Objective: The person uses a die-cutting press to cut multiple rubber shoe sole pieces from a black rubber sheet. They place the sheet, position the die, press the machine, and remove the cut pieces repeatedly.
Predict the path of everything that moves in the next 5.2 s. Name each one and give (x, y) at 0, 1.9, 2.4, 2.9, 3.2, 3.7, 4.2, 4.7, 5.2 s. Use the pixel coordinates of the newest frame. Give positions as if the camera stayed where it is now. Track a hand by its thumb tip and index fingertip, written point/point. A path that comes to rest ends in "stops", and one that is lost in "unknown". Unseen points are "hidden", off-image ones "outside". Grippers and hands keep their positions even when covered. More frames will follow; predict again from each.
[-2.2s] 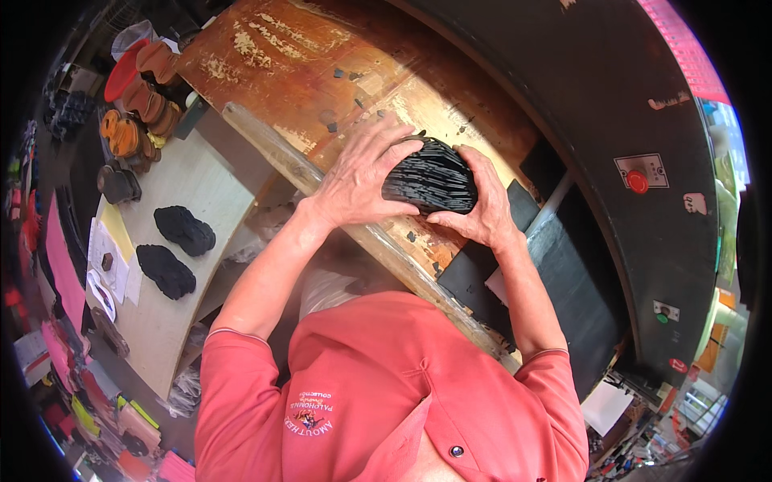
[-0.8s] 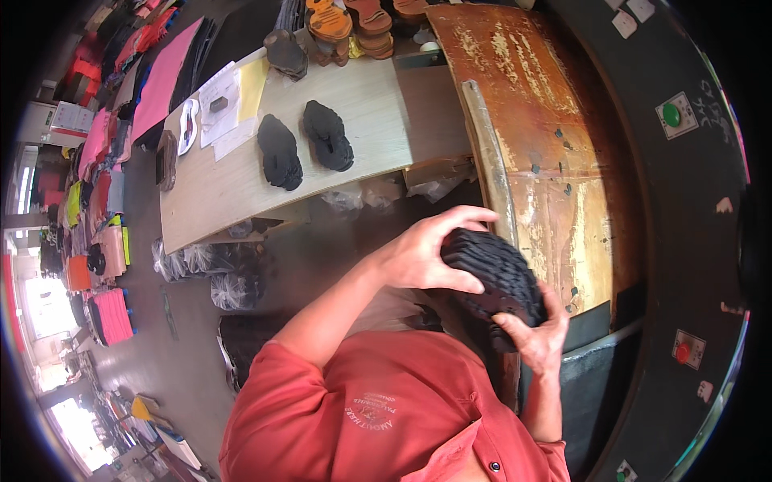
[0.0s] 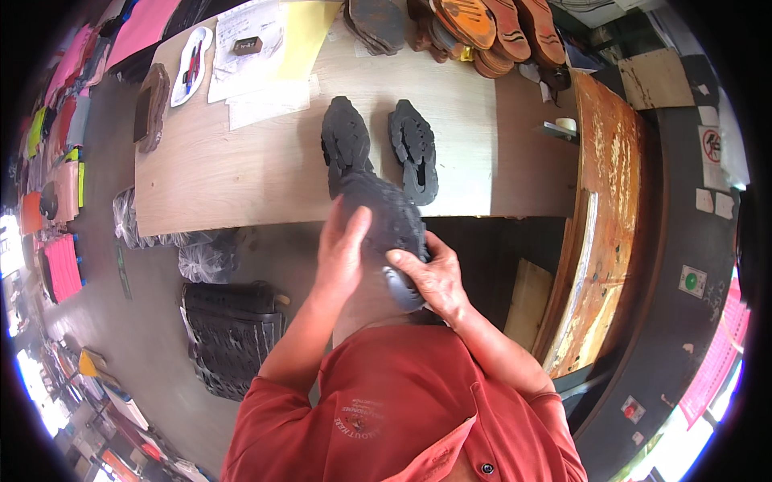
stack of black rubber sole pieces: (386, 231) (307, 145) stops
left hand: (358, 210)/(361, 190) (335, 243)/(337, 252) (421, 296)/(414, 292) (436, 328)/(432, 325) (506, 355)/(503, 351) (530, 390)/(532, 384) stops

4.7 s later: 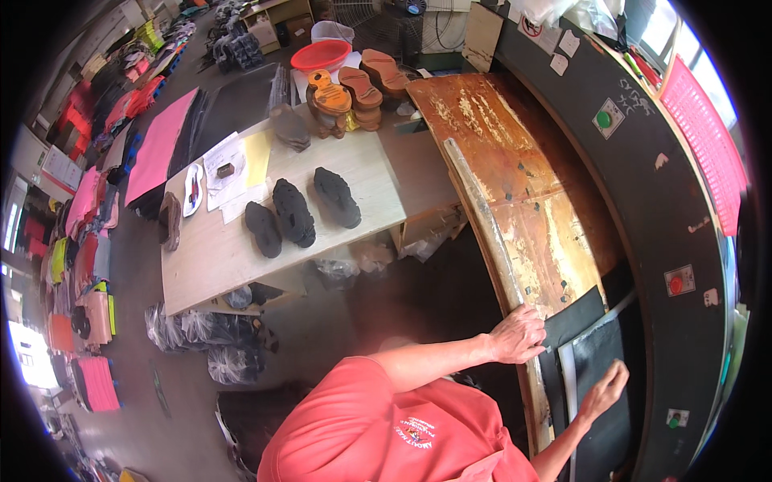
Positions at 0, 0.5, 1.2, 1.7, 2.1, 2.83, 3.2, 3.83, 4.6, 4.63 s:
large black rubber sheet: (603, 422) (603, 422) (603, 422) (603, 422) (603, 422) (603, 422) (603, 422) (625, 404) (585, 384) (586, 384)
left hand: (540, 352)/(533, 343) (540, 351)/(531, 342) (541, 348)/(531, 340) (540, 349)/(530, 344) (583, 359)/(593, 342) (592, 336)/(606, 322) (597, 322)/(609, 313) (597, 322)/(611, 307) (599, 329)/(612, 314) (599, 330)/(613, 314)
right hand: (616, 368)/(616, 363) (590, 366)/(605, 362) (590, 365)/(605, 360) (586, 373)/(602, 366) (583, 378)/(598, 371) (622, 400)/(636, 396) (617, 449)/(621, 457) (638, 466)/(642, 459) (577, 464)/(583, 464) (578, 465)/(584, 465)

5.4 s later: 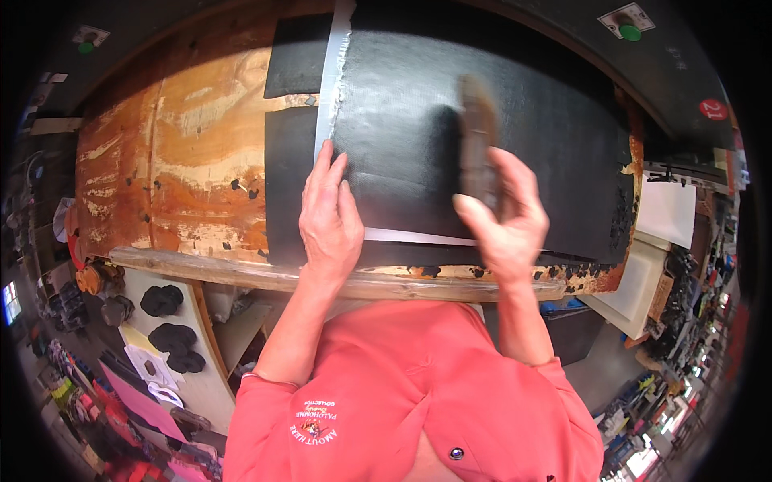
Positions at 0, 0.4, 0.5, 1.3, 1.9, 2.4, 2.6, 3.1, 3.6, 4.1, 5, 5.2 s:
sole-shaped metal cutting die: (478, 145) (364, 117) (361, 115) (362, 131) (359, 154) (349, 177) (349, 177) (349, 177) (349, 177) (351, 220) (400, 225) (399, 224)
black rubber sole piece with cutouts: hidden hidden hidden hidden hidden hidden hidden hidden hidden hidden (391, 220) (329, 212)
worn wooden sliding press table: (350, 163) (350, 163) (350, 163) (350, 163) (346, 170) (361, 169) (363, 159) (376, 143) (355, 165) (336, 204) stops
left hand: (342, 186)/(343, 156) (336, 187)/(338, 156) (334, 186)/(338, 156) (342, 224)/(335, 189) (325, 206)/(322, 166) (359, 221)/(347, 239) (355, 175)/(340, 198) (356, 151)/(338, 177) (363, 209)/(348, 225) (330, 253)/(317, 226) (380, 241)/(382, 220) (302, 237)/(308, 223)
right hand: (460, 203)/(491, 153) (369, 172)/(377, 119) (368, 174)/(381, 121) (355, 183)/(380, 133) (349, 179)/(382, 130) (645, 161)/(631, 163) (604, 159)/(596, 165) (524, 175)/(527, 186) (524, 213)/(520, 222) (336, 230)/(363, 181) (413, 228)/(415, 175) (410, 228)/(415, 174)

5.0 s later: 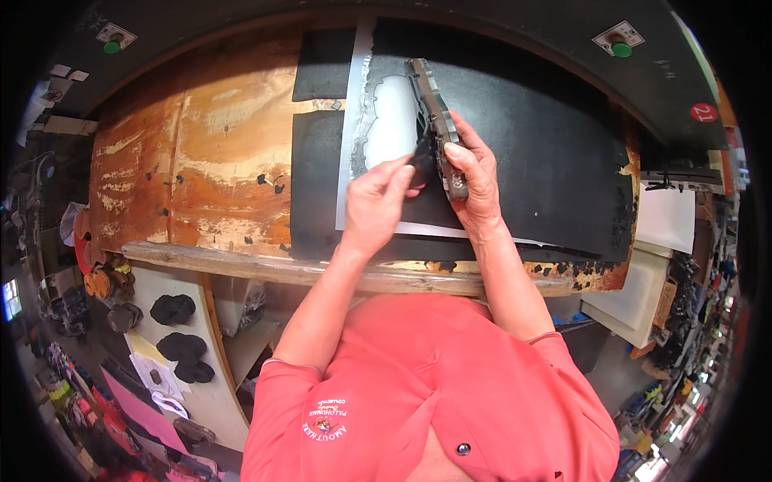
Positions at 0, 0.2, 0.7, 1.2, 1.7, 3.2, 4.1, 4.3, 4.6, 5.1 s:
sole-shaped metal cutting die: (437, 128) (435, 128) (435, 126) (449, 133) (455, 131) (451, 137) hidden hidden hidden hidden
black rubber sole piece with cutouts: (422, 142) (363, 131) (260, 166) (248, 163) stops
worn wooden sliding press table: (356, 163) (356, 163) (356, 163) (356, 163) (356, 163) (371, 182) (368, 216) (360, 179) (370, 169) (362, 143)
left hand: (409, 172)/(410, 156) (330, 168)/(336, 159) (246, 204)/(255, 198) (232, 209)/(218, 199) (342, 194)/(340, 170) (393, 252)/(384, 257) (381, 191)/(364, 199) (387, 160)/(376, 165) (401, 158)/(388, 164) (420, 246)/(412, 225)
right hand: (444, 149)/(440, 116) (441, 150)/(439, 116) (446, 153)/(444, 117) (451, 166)/(464, 121) (432, 176)/(456, 130) (419, 167)/(447, 125) (515, 216)/(518, 222) (518, 187)/(521, 195) (524, 173)/(527, 178) (548, 169)/(553, 170)

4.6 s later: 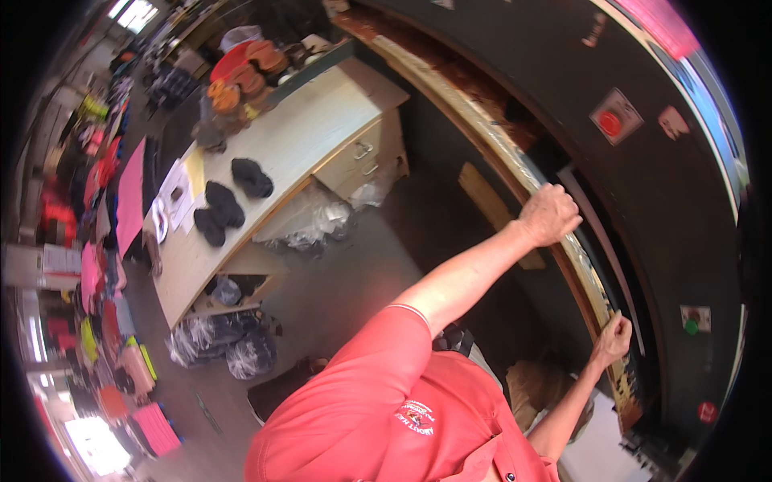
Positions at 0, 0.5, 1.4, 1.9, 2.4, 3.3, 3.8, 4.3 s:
worn wooden sliding press table: (549, 211) (553, 194) (295, 84) (295, 84) hidden hidden hidden hidden
left hand: (577, 221)/(566, 218) (543, 286)/(552, 267) (221, 244)/(223, 243) (178, 211)/(174, 206) stops
right hand: (620, 312)/(616, 320) (627, 329)/(626, 335) (245, 156)/(244, 153) (227, 172)/(216, 166) (235, 170)/(230, 163) stops

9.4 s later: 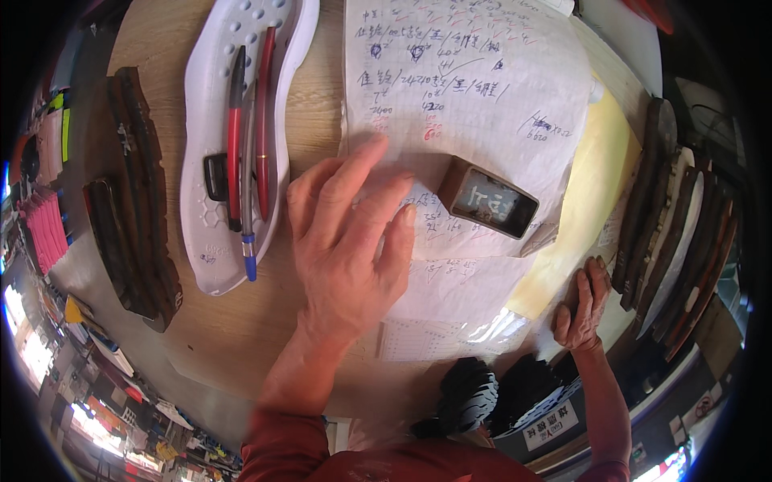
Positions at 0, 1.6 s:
left hand: (400, 209)/(402, 181) (355, 344)/(354, 337)
right hand: (564, 307)/(581, 269) (562, 282)/(576, 256)

